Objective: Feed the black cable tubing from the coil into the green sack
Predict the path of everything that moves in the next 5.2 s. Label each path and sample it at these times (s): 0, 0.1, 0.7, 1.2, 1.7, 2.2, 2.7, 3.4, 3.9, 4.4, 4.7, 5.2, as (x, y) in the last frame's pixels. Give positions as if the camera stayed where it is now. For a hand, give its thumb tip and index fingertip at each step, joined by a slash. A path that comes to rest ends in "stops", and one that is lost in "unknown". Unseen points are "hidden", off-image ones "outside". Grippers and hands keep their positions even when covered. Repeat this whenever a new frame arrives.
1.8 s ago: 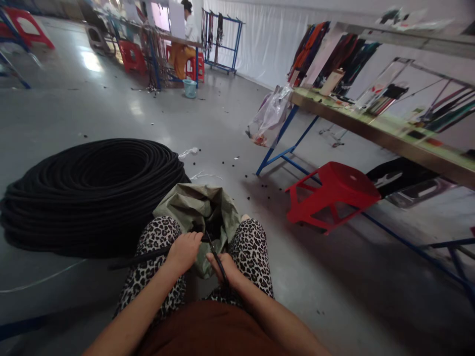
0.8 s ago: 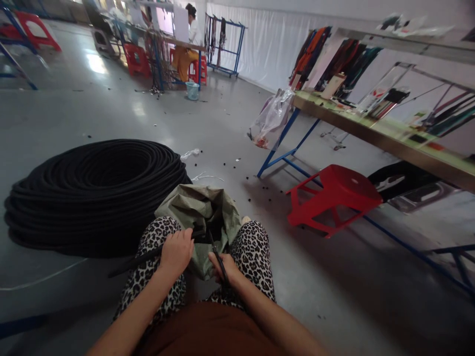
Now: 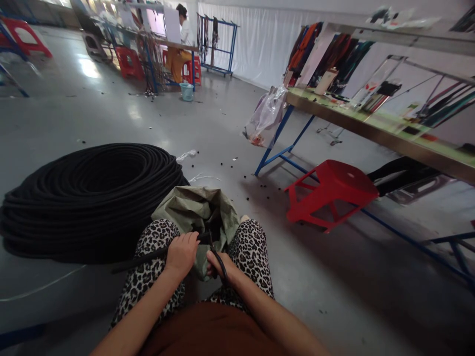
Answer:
right hand: (203, 250)/(207, 263) (203, 250)/(207, 263) (204, 251)/(208, 264) (207, 252)/(210, 266) (204, 253)/(210, 268) (208, 258)/(215, 271) (208, 255)/(215, 269) (205, 251)/(208, 266) (203, 251)/(206, 265) (204, 251)/(207, 267) (204, 252)/(207, 267) (206, 248)/(210, 264)

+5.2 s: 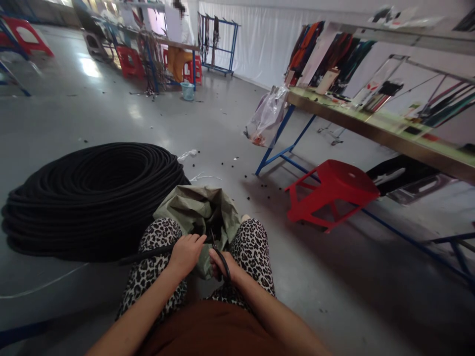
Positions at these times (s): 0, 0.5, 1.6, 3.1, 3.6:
left hand: (201, 244)/(206, 238) (200, 243)/(203, 235) (197, 238)/(198, 232) (199, 244)/(202, 238) (199, 243)/(202, 237)

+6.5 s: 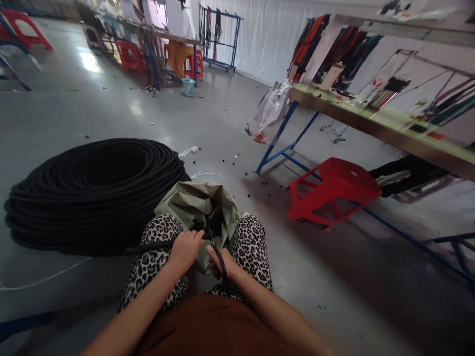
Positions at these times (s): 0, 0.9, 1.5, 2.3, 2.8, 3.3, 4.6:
left hand: (201, 240)/(203, 234) (200, 240)/(202, 236) (199, 240)/(202, 234) (196, 232)/(197, 224) (200, 236)/(201, 229) (199, 238)/(202, 231) (198, 240)/(203, 233)

